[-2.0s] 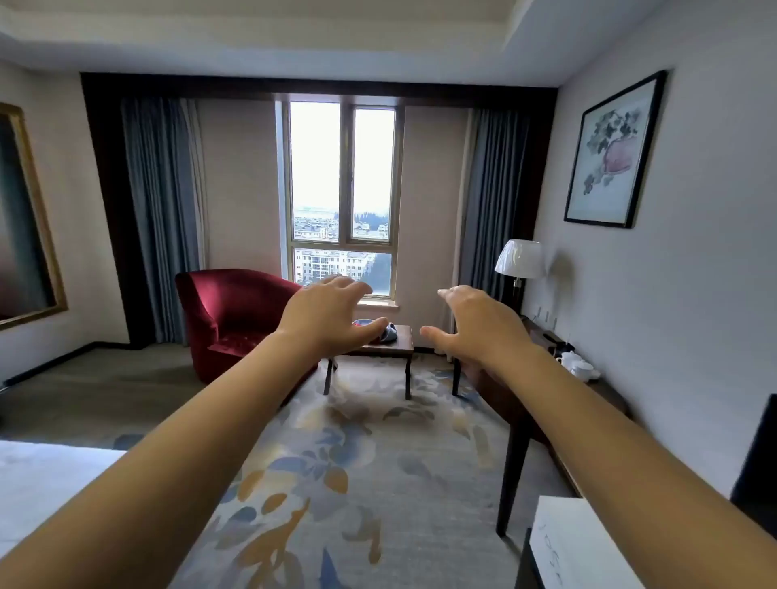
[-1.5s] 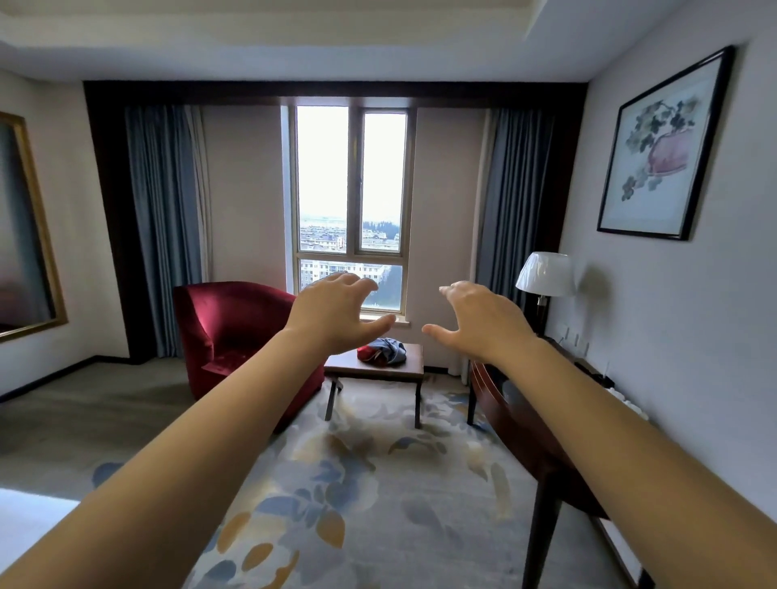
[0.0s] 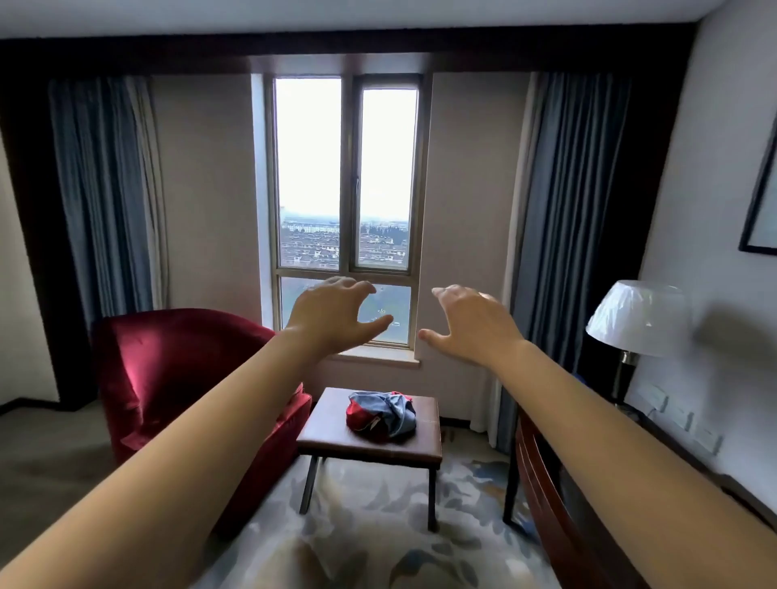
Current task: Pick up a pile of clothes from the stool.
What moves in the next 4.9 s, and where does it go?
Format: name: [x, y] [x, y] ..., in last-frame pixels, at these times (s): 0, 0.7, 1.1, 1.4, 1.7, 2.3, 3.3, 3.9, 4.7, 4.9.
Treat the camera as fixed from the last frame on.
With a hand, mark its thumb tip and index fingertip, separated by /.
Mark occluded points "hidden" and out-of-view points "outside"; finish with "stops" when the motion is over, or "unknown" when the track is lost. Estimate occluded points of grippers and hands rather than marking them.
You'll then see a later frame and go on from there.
left hand: [390, 315]/[375, 287] [385, 276]/[378, 264] [379, 269]/[372, 259] [385, 261]/[379, 253] [392, 255]/[387, 247] [390, 276]/[385, 271] [384, 359]/[379, 359] [375, 412]/[377, 398] [376, 412]/[377, 403] [377, 406]/[375, 400]
right hand: [416, 330]/[436, 290] [407, 289]/[421, 271] [398, 273]/[409, 260] [401, 269]/[410, 258] [405, 263]/[413, 254] [399, 284]/[406, 277] [392, 366]/[394, 356] [393, 416]/[384, 398] [387, 409]/[386, 407] [386, 406]/[386, 404]

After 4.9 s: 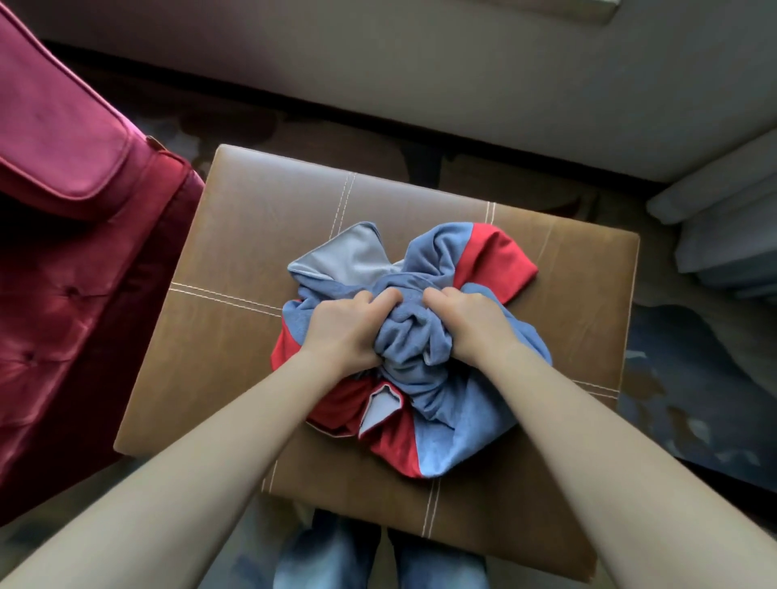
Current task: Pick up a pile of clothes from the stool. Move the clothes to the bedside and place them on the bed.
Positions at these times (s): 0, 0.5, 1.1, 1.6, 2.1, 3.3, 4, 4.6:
blue and red garment: [410, 341] [435, 250] hidden hidden hidden hidden hidden hidden
left hand: [390, 344]/[388, 302] [408, 242]/[402, 181] unknown
right hand: [428, 327]/[431, 306] [481, 223]/[484, 194] unknown

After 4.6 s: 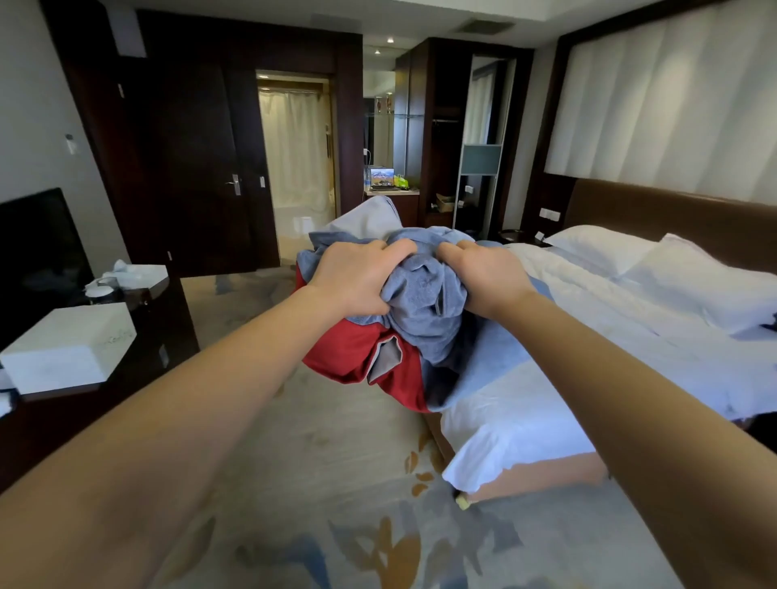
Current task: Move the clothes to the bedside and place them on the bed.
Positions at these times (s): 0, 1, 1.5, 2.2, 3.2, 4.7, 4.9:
blue and red garment: [421, 304] [414, 238] [404, 213] [413, 202] [449, 201] [475, 254] [472, 263]
left hand: [387, 295]/[404, 248] [396, 229]/[407, 207] [388, 206]/[398, 187] [402, 196]/[408, 182] [442, 196]/[449, 186] [474, 250]/[483, 246] [471, 259]/[479, 256]
right hand: [447, 279]/[449, 259] [429, 226]/[431, 215] [415, 204]/[416, 194] [422, 194]/[423, 186] [459, 196]/[461, 190] [483, 255]/[488, 253] [480, 264]/[484, 263]

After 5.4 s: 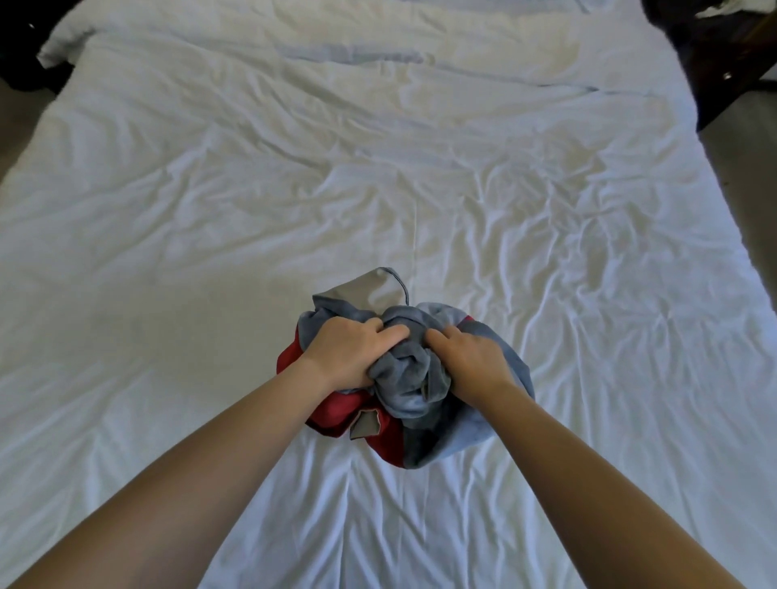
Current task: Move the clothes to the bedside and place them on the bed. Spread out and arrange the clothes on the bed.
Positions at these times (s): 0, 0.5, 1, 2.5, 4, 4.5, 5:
blue and red garment: [406, 370] [415, 383] [415, 382] [425, 381] [482, 402] [500, 410] [505, 404]
left hand: [379, 364]/[389, 336] [391, 382]/[408, 344] [391, 399]/[418, 329] [505, 460]/[509, 432] [389, 400]/[393, 365] [464, 399]/[465, 402] [546, 423]/[550, 419]
right hand: [433, 359]/[433, 343] [449, 382]/[443, 362] [442, 415]/[440, 341] [537, 407]/[509, 386] [421, 382]/[418, 341] [499, 416]/[478, 384] [574, 433]/[557, 403]

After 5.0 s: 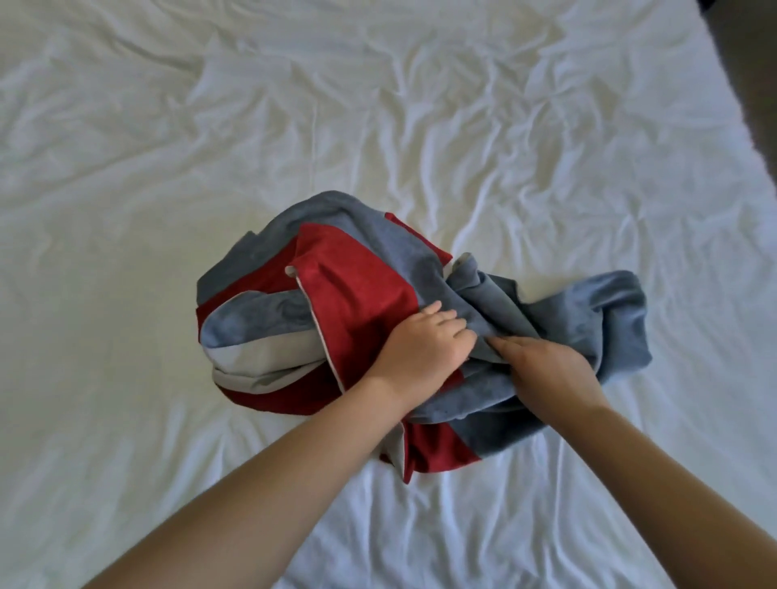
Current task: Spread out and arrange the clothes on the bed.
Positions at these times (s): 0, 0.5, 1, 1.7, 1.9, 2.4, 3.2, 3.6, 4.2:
blue and red garment: [407, 334] [395, 331] [371, 328] [221, 342] [220, 352] [246, 346] [325, 353] [320, 346] [355, 340]
left hand: [455, 352]/[460, 347] [251, 353]/[239, 318] [245, 366]/[249, 354] [58, 357]/[80, 354] [52, 384]/[70, 368] [150, 342]/[157, 275] [341, 368]/[355, 358] [479, 405]/[474, 337] [522, 369]/[512, 324]
right hand: [496, 363]/[476, 328] [281, 353]/[265, 323] [303, 367]/[299, 364] [161, 387]/[132, 380] [133, 404]/[110, 394] [233, 390]/[226, 297] [454, 390]/[429, 352] [527, 356]/[504, 315] [555, 342]/[531, 324]

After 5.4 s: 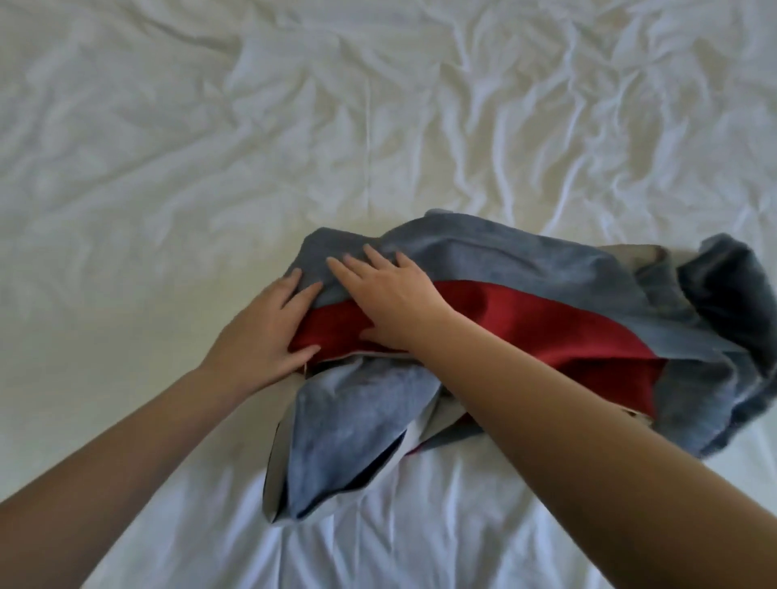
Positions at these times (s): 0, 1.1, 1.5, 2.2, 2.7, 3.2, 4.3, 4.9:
blue and red garment: [498, 340] [540, 385] [514, 362] [287, 350] [93, 336] [89, 331] [208, 333] [205, 316]
left hand: [315, 353]/[314, 287] [463, 379]/[449, 321] [359, 399]/[343, 370] [165, 379]/[166, 356] outside outside [89, 264]/[94, 270] outside
right hand: [361, 330]/[335, 257] [551, 293]/[522, 278] [380, 355]/[360, 352] [204, 287]/[203, 294] outside/[0, 289] outside [118, 261]/[86, 219] [290, 153]/[278, 128]

